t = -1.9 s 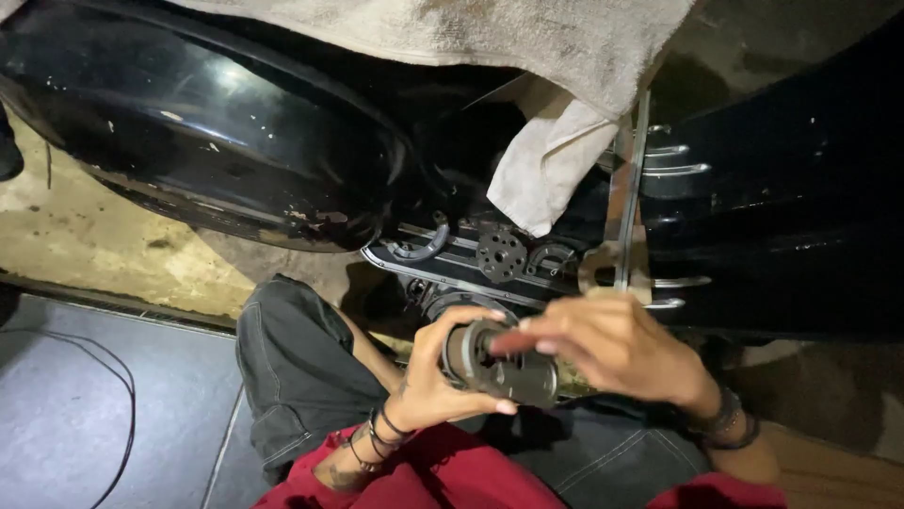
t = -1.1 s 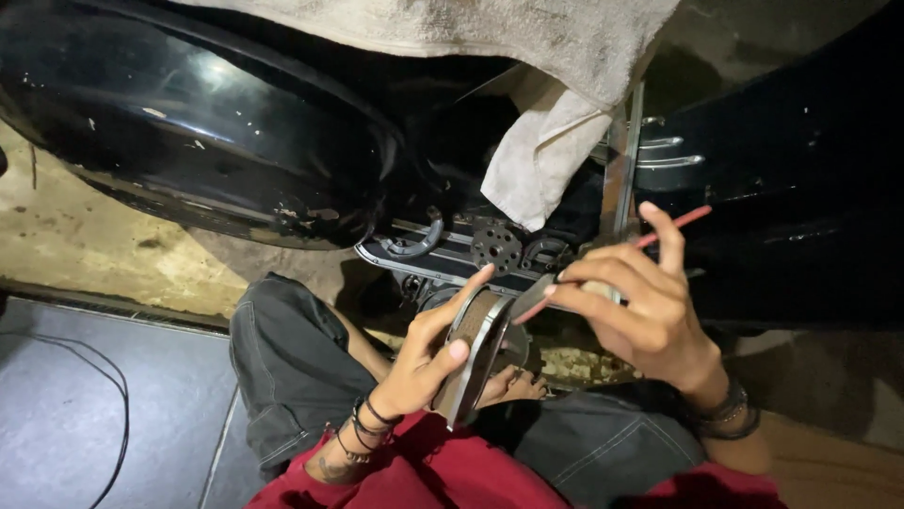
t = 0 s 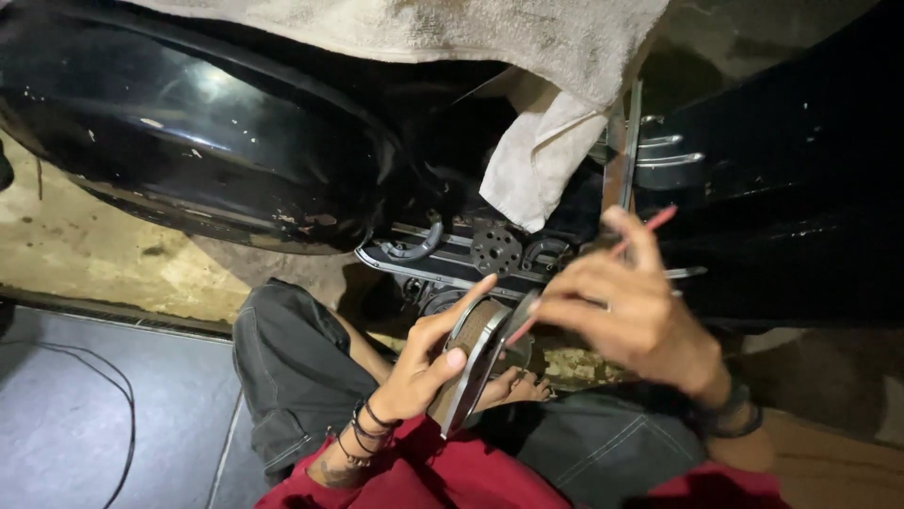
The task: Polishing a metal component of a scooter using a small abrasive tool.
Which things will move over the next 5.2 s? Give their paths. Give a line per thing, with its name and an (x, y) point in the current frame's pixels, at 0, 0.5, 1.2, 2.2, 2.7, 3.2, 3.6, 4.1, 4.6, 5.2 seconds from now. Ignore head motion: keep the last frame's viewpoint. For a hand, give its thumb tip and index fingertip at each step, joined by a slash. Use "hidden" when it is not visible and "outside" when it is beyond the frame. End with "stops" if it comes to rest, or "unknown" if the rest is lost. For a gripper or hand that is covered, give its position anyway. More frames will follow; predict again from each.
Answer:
oval metal air filter: (472, 365) (477, 366) (474, 366) (462, 360) (461, 359) (466, 364) (465, 357) (457, 353) (448, 343) (445, 325)
small red-handled brush: (586, 277) (569, 299) (594, 274) (579, 295) (541, 306) (572, 290) (579, 279) (527, 319) (557, 291) (538, 323)
left hand: (461, 355)/(491, 290) (463, 354)/(494, 286) (466, 357)/(498, 288) (417, 320)/(466, 262) (428, 327)/(482, 276) (446, 329)/(498, 298) (446, 326)/(492, 291) (432, 320)/(483, 280) (425, 323)/(454, 256) (474, 370)/(441, 291)
right hand: (556, 300)/(535, 308) (539, 335)/(524, 333) (559, 303)/(553, 303) (552, 310)/(547, 295) (530, 318)/(511, 298) (552, 298)/(523, 298) (547, 300)/(523, 300) (508, 362)/(490, 358) (541, 296)/(529, 273) (523, 324)/(494, 314)

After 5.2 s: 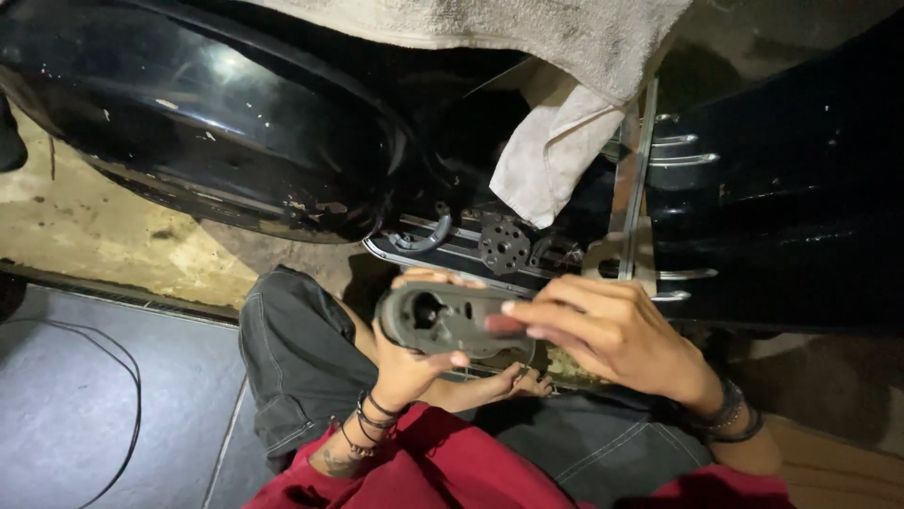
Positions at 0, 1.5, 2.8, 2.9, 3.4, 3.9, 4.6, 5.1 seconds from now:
oval metal air filter: (455, 320) (462, 344) (476, 345) (456, 324) (476, 338) (490, 335) (470, 318) (474, 357)
small red-handled brush: (551, 321) (564, 320) (557, 335) (561, 321) (552, 314) (548, 312) (536, 324) (573, 293)
left hand: (483, 365)/(451, 285) (485, 392)/(458, 304) (494, 383)/(477, 307) (471, 361)/(438, 282) (493, 377)/(469, 278) (511, 374)/(491, 303) (476, 336)/(469, 318) (458, 336)/(493, 336)
right hand: (535, 322)/(506, 310) (549, 324)/(526, 313) (546, 350)/(526, 324) (551, 332)/(535, 316) (544, 326)/(523, 302) (527, 317)/(511, 305) (515, 326)/(494, 319) (548, 319)/(520, 312)

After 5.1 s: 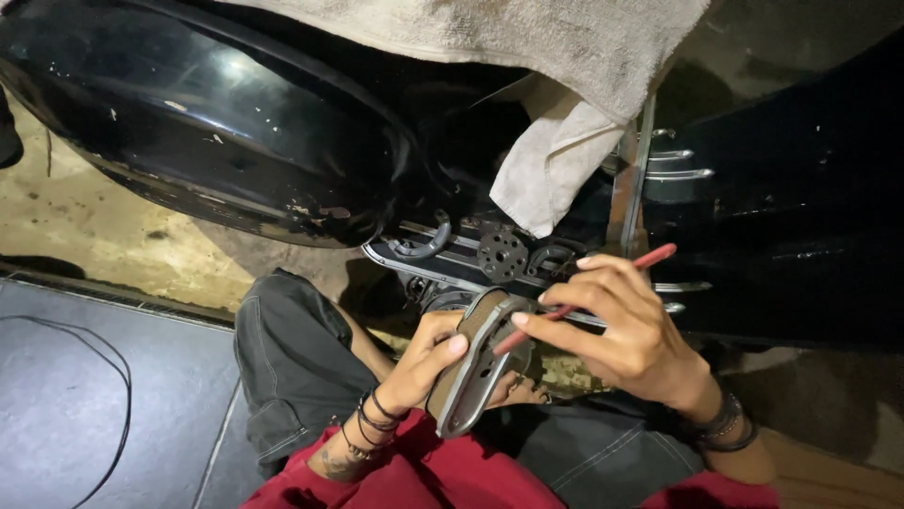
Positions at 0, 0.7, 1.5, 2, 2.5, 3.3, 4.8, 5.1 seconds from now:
oval metal air filter: (476, 363) (474, 364) (475, 360) (467, 359) (466, 358) (475, 364) (461, 363) (455, 346)
small red-handled brush: (578, 303) (573, 320) (569, 310) (591, 307) (580, 317) (577, 323) stops
left hand: (461, 342)/(495, 343) (457, 341)/(494, 343) (461, 336)/(502, 333) (450, 343)/(489, 346) (443, 338)/(494, 333) (459, 350)/(491, 345) (434, 326)/(493, 319) (439, 298)/(494, 274)
right hand: (551, 327)/(524, 319) (539, 353)/(513, 341) (560, 328)/(528, 313) (567, 310)/(578, 296) (551, 333)/(542, 316) (536, 348)/(522, 335) (551, 334)/(545, 312) (550, 336)/(543, 313)

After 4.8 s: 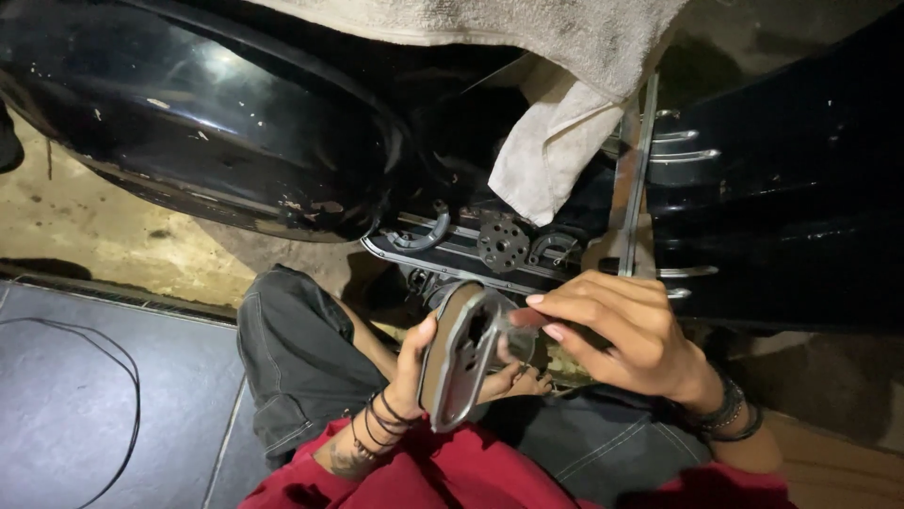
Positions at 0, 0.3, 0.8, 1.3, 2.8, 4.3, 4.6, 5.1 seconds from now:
oval metal air filter: (460, 356) (454, 339) (454, 299) (452, 283) (436, 281) (497, 304) (496, 311) (502, 324)
small red-handled brush: (576, 317) (575, 318) (575, 313) (584, 308) (552, 324) (582, 310) (555, 342) (607, 306)
left hand: (432, 320)/(492, 311) (436, 291)/(492, 265) (434, 280)/(450, 252) (401, 275)/(457, 242) (419, 314)/(409, 238) (476, 313)/(501, 275) (468, 299)/(507, 266) (486, 307)/(514, 257)
right hand: (549, 327)/(542, 304) (548, 328)/(540, 305) (552, 318)/(536, 302) (554, 315)/(545, 292) (522, 329)/(495, 316) (556, 316)/(515, 296) (539, 353)/(493, 353) (563, 327)/(529, 317)

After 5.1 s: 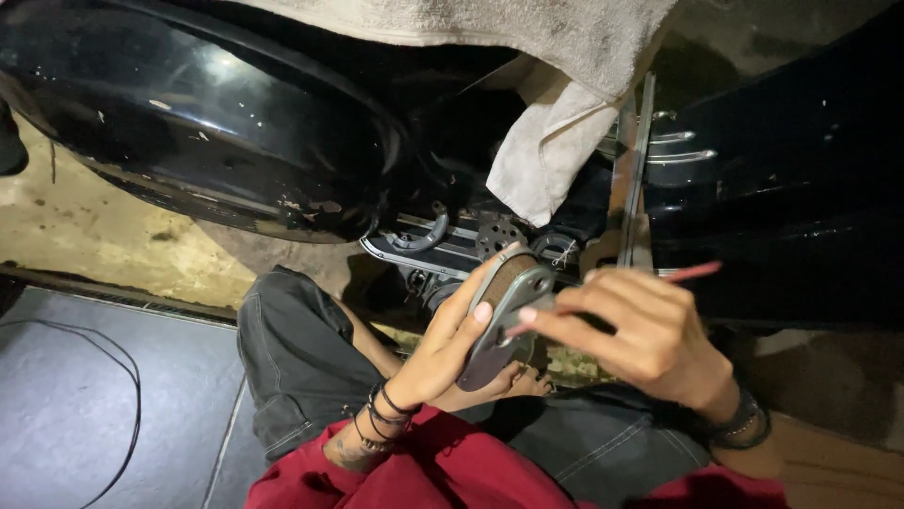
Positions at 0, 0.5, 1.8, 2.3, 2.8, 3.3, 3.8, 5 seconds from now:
oval metal air filter: (501, 320) (506, 318) (476, 303) (503, 332) (480, 363) (490, 364) stops
small red-handled brush: (606, 301) (603, 306) (576, 326) (585, 322) (589, 294) (600, 283) (586, 311) (591, 309)
left hand: (485, 302)/(514, 253) (489, 309)/(508, 268) (501, 343)/(460, 254) (523, 377)/(510, 278) (477, 340)/(514, 300) (482, 352)/(523, 303) stops
right hand: (562, 321)/(529, 312) (546, 339)/(516, 337) (559, 332)/(536, 301) (556, 327)/(540, 300) (553, 339)/(525, 335) (552, 330)/(547, 321) (515, 383)/(514, 365) (567, 315)/(541, 312)

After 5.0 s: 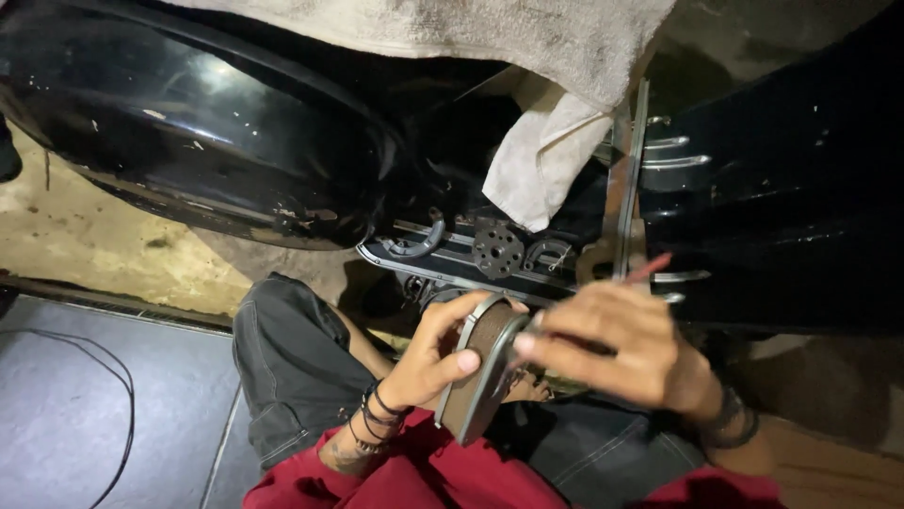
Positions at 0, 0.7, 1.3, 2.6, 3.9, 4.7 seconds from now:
oval metal air filter: (483, 368) (504, 342) (501, 327) (485, 359) (483, 354) (483, 350)
small red-handled brush: (585, 314) (579, 341) (582, 315) (586, 293) (585, 269) (572, 271)
left hand: (479, 359)/(515, 303) (506, 371)/(511, 280) (503, 355)/(504, 281) (486, 348)/(515, 327) (490, 336)/(517, 303) (482, 329)/(513, 307)
right hand: (561, 320)/(535, 318) (548, 337)/(537, 326) (540, 319)/(537, 290) (513, 365)/(512, 355) (518, 351)/(507, 348) (538, 331)/(526, 323)

